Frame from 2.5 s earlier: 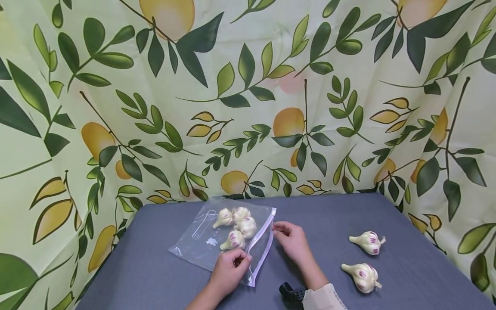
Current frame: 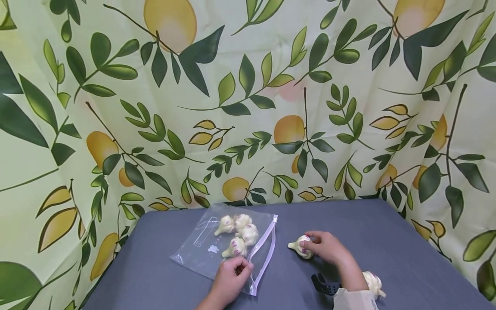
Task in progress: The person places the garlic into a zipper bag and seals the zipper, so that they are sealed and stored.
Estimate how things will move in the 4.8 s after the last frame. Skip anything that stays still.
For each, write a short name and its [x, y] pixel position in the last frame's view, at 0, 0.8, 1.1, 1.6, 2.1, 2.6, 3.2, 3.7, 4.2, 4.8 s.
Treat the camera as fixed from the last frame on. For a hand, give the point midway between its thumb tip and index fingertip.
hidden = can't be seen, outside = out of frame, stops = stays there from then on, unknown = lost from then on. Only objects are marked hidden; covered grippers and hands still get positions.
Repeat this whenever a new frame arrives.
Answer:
white garlic bulb with purple streaks: [303, 247] [298, 245] [297, 244] [296, 243] [279, 244] [262, 250] [260, 251] [255, 250] [248, 242] [242, 241]
right hand: [307, 243] [300, 250] [297, 248] [296, 245] [281, 248] [266, 249] [270, 250] [265, 252] [260, 255] [253, 261]

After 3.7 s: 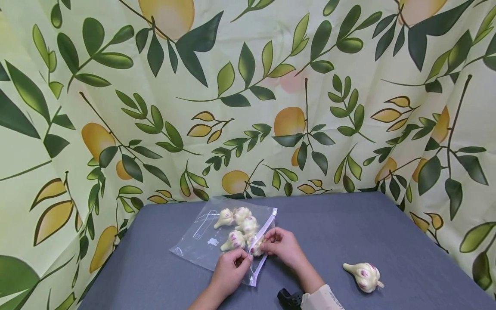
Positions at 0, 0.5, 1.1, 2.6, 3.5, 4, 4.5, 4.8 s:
white garlic bulb with purple streaks: [255, 244] [248, 236] [240, 235] stops
white garlic bulb with purple streaks: [365, 276] [365, 276] [365, 276] [362, 277] [306, 251] [295, 237] [292, 236] [285, 237]
right hand: [265, 245] [260, 248] [253, 254] [362, 275] [306, 251] [297, 236] [298, 236] [290, 238]

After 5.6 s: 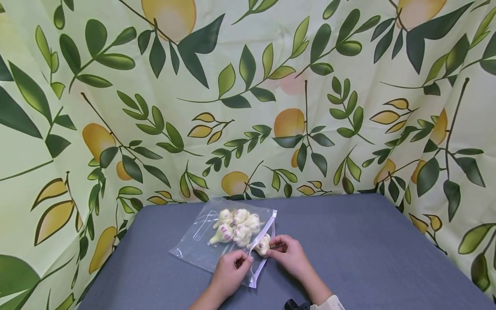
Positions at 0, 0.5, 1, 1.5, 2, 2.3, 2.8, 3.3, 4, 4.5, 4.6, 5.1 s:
white garlic bulb with purple streaks: [262, 245] [255, 247] [249, 245] [250, 237] stops
left hand: [253, 267] [253, 266] [253, 267] [254, 268] [259, 279] [260, 281] [262, 285] [266, 276] [270, 264] [270, 272] [271, 275] [273, 270]
right hand: [271, 251] [267, 250] [261, 255] [268, 252] [278, 236] [270, 236] [266, 237] [272, 233] [277, 230] [280, 227] [281, 227] [275, 244]

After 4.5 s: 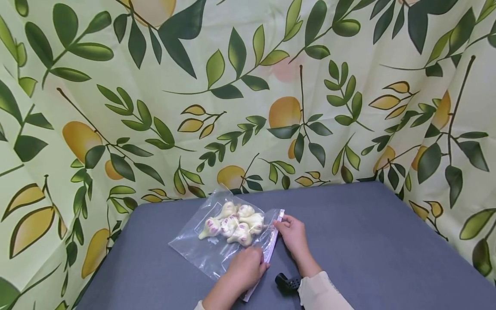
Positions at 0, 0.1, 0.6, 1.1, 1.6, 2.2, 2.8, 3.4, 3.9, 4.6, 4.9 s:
left hand: [269, 269] [270, 272] [272, 267] [267, 249] [271, 236] [284, 208] stops
right hand: [279, 222] [280, 222] [274, 239] [273, 241] [273, 241] [278, 245] [285, 220] [285, 219] [284, 226] [283, 233] [284, 238]

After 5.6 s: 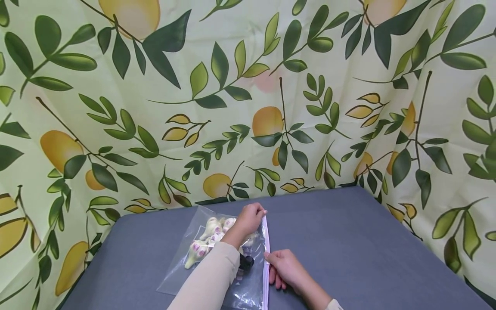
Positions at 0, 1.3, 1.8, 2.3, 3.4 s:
left hand: [267, 215] [263, 209] [261, 208] [261, 209] [258, 204]
right hand: [267, 267] [269, 288] [279, 304] [282, 305] [277, 290]

